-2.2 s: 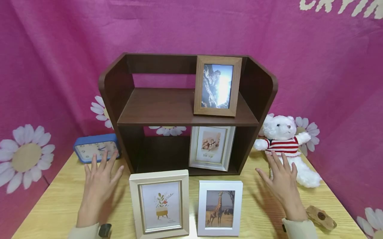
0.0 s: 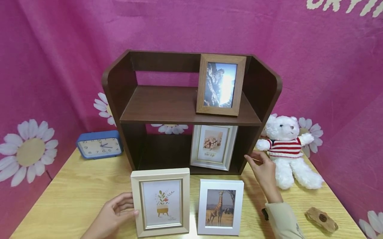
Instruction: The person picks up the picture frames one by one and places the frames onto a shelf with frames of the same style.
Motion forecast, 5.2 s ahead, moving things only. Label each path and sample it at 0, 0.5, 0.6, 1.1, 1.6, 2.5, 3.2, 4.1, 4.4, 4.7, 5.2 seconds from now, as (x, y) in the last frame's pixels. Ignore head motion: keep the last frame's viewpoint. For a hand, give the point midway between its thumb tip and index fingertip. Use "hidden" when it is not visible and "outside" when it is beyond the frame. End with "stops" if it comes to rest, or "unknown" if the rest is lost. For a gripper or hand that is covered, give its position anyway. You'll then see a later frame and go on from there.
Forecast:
beige frame with flower pot picture: (162, 202) (162, 202) (161, 203) (161, 202) (159, 201) (159, 175) (159, 163) (165, 154) (165, 152) (167, 149) (167, 147)
left hand: (144, 200) (143, 200) (143, 200) (143, 201) (142, 199) (142, 177) (143, 165) (150, 154) (151, 152) (152, 149) (153, 146)

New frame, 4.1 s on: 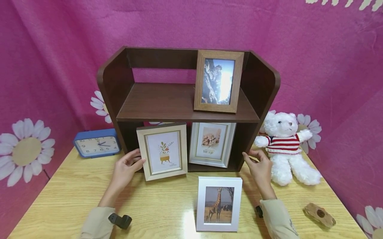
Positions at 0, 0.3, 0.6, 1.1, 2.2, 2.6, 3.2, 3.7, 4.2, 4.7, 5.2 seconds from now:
beige frame with flower pot picture: (163, 152) (163, 150) (165, 147) (165, 145) stops
left hand: (148, 153) (149, 151) (150, 147) (151, 144) (151, 141) (151, 140) (151, 140) (150, 142) (150, 144) (149, 147) (153, 150)

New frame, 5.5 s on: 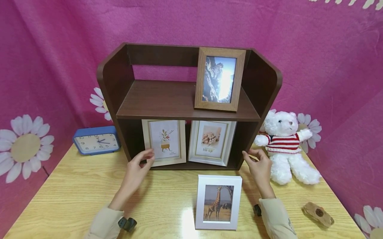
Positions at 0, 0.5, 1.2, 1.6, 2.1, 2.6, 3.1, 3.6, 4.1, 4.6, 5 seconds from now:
left hand: (158, 152) (166, 160) (176, 171) (181, 177) (188, 183) (195, 188) (200, 194) (202, 196) (202, 199) stops

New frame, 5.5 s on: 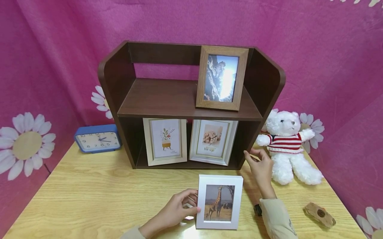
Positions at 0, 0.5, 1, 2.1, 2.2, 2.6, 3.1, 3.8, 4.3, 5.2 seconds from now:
white frame with giraffe photo: (219, 202) (219, 202) (216, 200) (205, 183) (204, 182) (201, 175) (195, 164) (187, 147) (180, 131) (163, 93)
left hand: (203, 199) (203, 199) (201, 197) (189, 183) (188, 181) (184, 174) (176, 165) (166, 150) (159, 135) (146, 101)

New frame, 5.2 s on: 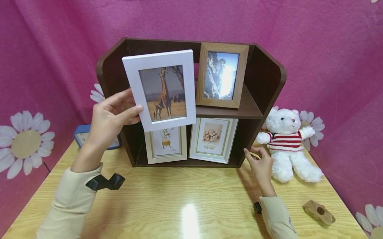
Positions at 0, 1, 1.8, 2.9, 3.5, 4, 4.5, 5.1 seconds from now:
white frame with giraffe photo: (163, 92) (166, 78) (165, 76) stops
left hand: (145, 99) (149, 84) (148, 81) (150, 81) (150, 83) stops

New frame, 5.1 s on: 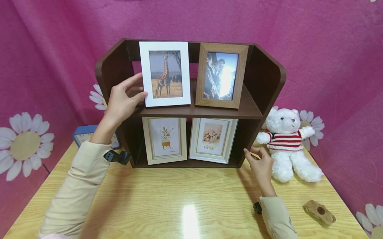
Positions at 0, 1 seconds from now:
left hand: (149, 85) (149, 112)

